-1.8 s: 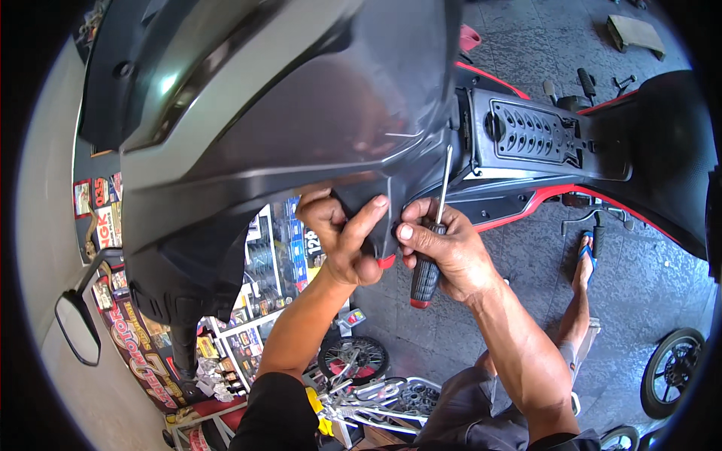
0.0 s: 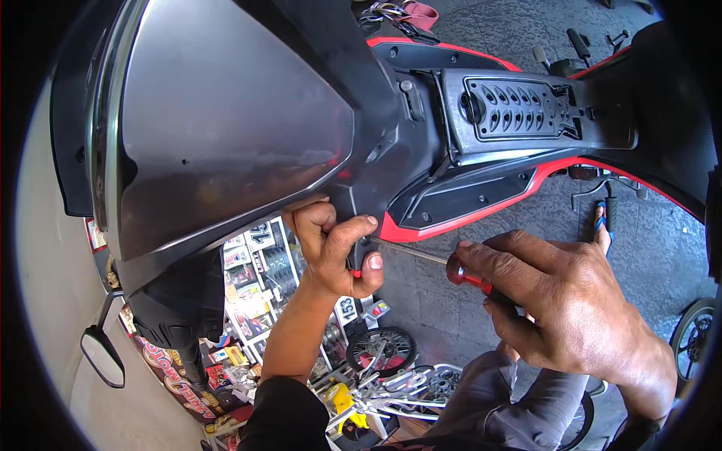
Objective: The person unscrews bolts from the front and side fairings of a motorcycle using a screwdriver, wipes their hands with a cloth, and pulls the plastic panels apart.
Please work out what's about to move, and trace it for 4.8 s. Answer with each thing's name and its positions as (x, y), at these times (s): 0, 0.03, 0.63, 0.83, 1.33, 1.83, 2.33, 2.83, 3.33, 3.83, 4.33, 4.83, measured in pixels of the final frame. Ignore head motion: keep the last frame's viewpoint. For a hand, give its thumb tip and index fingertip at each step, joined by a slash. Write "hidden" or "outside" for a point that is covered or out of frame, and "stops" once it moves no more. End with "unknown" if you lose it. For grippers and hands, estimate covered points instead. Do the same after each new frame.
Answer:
red and black screwdriver: (465, 272) (465, 271) (460, 270) (469, 267) (464, 265) (454, 264) (451, 264) (453, 256) (445, 251) (449, 233) (445, 233) (468, 221)
left hand: (382, 252)/(368, 220) (382, 252)/(368, 220) (383, 248)/(369, 220) (385, 248)/(371, 220) (379, 250)/(328, 200) (389, 256)/(385, 228) (387, 250)/(372, 222) (380, 255)/(362, 224) (376, 251)/(364, 222) (379, 254)/(358, 219) (367, 272)/(343, 237) (347, 264)/(333, 224)
right hand: (512, 305)/(479, 253) (512, 306)/(478, 254) (511, 304)/(482, 258) (512, 300)/(507, 242) (477, 319)/(518, 217) (485, 311)/(513, 211) (478, 317)/(507, 209) (477, 300)/(502, 193) (489, 290)/(498, 214) (496, 276)/(497, 217) (516, 273)/(480, 199) (503, 225)/(499, 199)

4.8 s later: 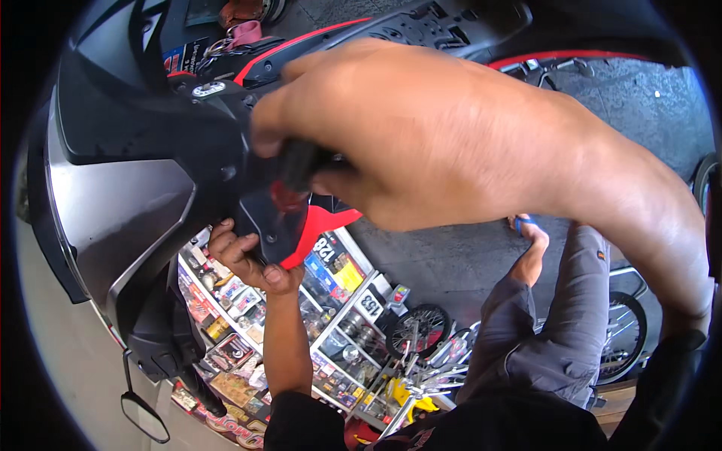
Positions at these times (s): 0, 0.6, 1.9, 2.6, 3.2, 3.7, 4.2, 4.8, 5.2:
red and black screwdriver: (289, 189) (284, 204) (310, 193) (312, 214) (321, 212) (318, 206) (311, 205) (369, 205) (372, 290)
left hand: (271, 266)/(256, 238) (281, 265)/(266, 232) (286, 266)/(275, 239) (284, 272)/(274, 240) (288, 271)/(275, 242) (282, 272)/(270, 241) (286, 277)/(274, 244) (290, 270)/(270, 248) (330, 275)/(360, 283)
right hand: (329, 175)/(321, 153) (346, 187)/(335, 168) (327, 217)/(341, 148) (377, 202)/(328, 176) (375, 213)/(337, 167) (377, 193)/(339, 160) (346, 194)/(331, 173) (411, 214)/(403, 170) (391, 306)/(397, 280)

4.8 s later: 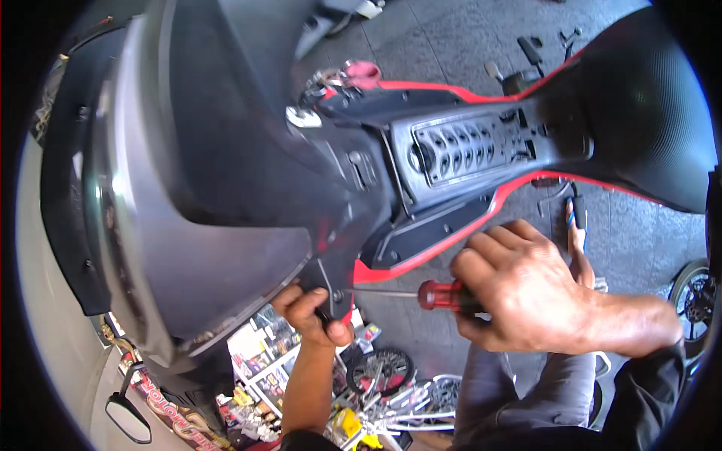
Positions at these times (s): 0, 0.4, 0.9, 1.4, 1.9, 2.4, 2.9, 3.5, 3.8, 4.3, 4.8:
red and black screwdriver: (440, 295) (388, 347) (271, 310) (262, 317) (256, 315) (280, 329) (390, 322) (465, 309) (495, 299) (434, 287) (416, 302)
left hand: (340, 327)/(315, 299) (353, 328)/(376, 338) (283, 293)/(244, 263) (299, 287)/(253, 260) (303, 298)/(237, 260) (343, 338)/(253, 268) (329, 346)/(294, 317) (428, 336)/(433, 319) (466, 330)/(463, 306) (313, 259)/(323, 257) (270, 290)/(287, 296)
right hand: (469, 309)/(477, 277) (403, 363)/(411, 342) (364, 254)/(371, 261) (359, 254)/(369, 262) (354, 271)/(367, 264) (350, 281)/(366, 267) (390, 335)/(383, 309) (451, 320)/(433, 312) (479, 305)/(468, 295) (422, 304)/(427, 292) (409, 301)/(403, 308)

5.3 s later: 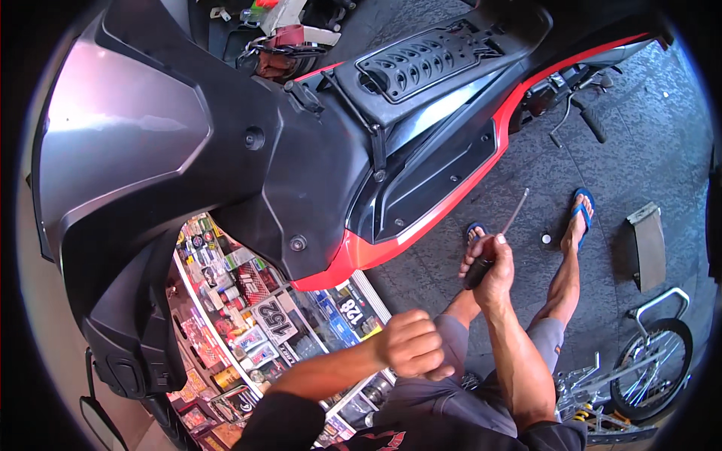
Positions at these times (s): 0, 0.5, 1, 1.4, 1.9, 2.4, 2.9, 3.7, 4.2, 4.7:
red and black screwdriver: (494, 246) (515, 255) (516, 236) (553, 212) (565, 191) (565, 203) (548, 195) (503, 233) stops
left hand: (446, 360)/(418, 349) (434, 260)/(422, 241) (440, 277)/(438, 270) (374, 215)/(383, 191) (330, 180)/(329, 153) (323, 180)/(322, 151) (324, 180)/(322, 150) (317, 179)/(316, 149) (322, 180)/(322, 150) (328, 189)/(330, 158)
right hand: (506, 233)/(481, 253) (520, 240)/(499, 260) (514, 231)/(505, 239) (545, 218)/(551, 217) (560, 194)/(568, 196) (564, 193)/(569, 198) (558, 186)/(564, 188) (367, 241)/(373, 219) (359, 259)/(370, 231) (371, 254)/(394, 204)

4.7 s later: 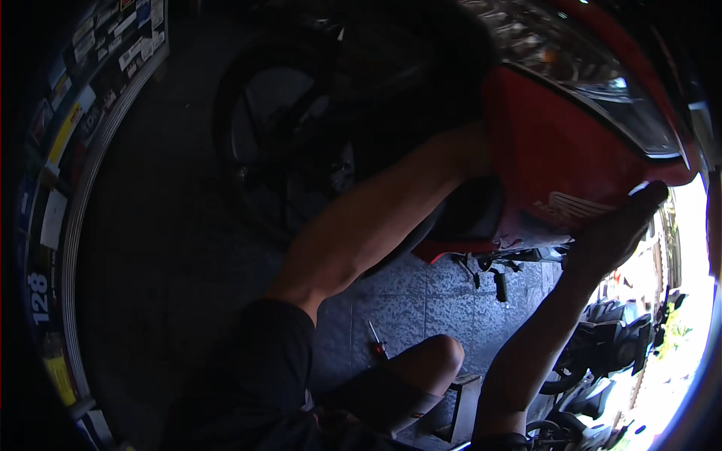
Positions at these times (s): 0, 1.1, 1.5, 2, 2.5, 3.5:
red and black screwdriver: (378, 348) (362, 345) (347, 342) (365, 352) (386, 364) (552, 392)
left hand: (472, 62)/(508, 72) (472, 74)/(477, 51) (425, 91)/(450, 86) (470, 218)/(439, 205) (663, 144)/(676, 107) (696, 300)/(681, 314)
right hand: (655, 193)/(643, 186) (375, 355)/(377, 348) (362, 348)/(365, 345) (364, 348)/(365, 341) (411, 373)/(411, 378) (560, 389)/(561, 396)

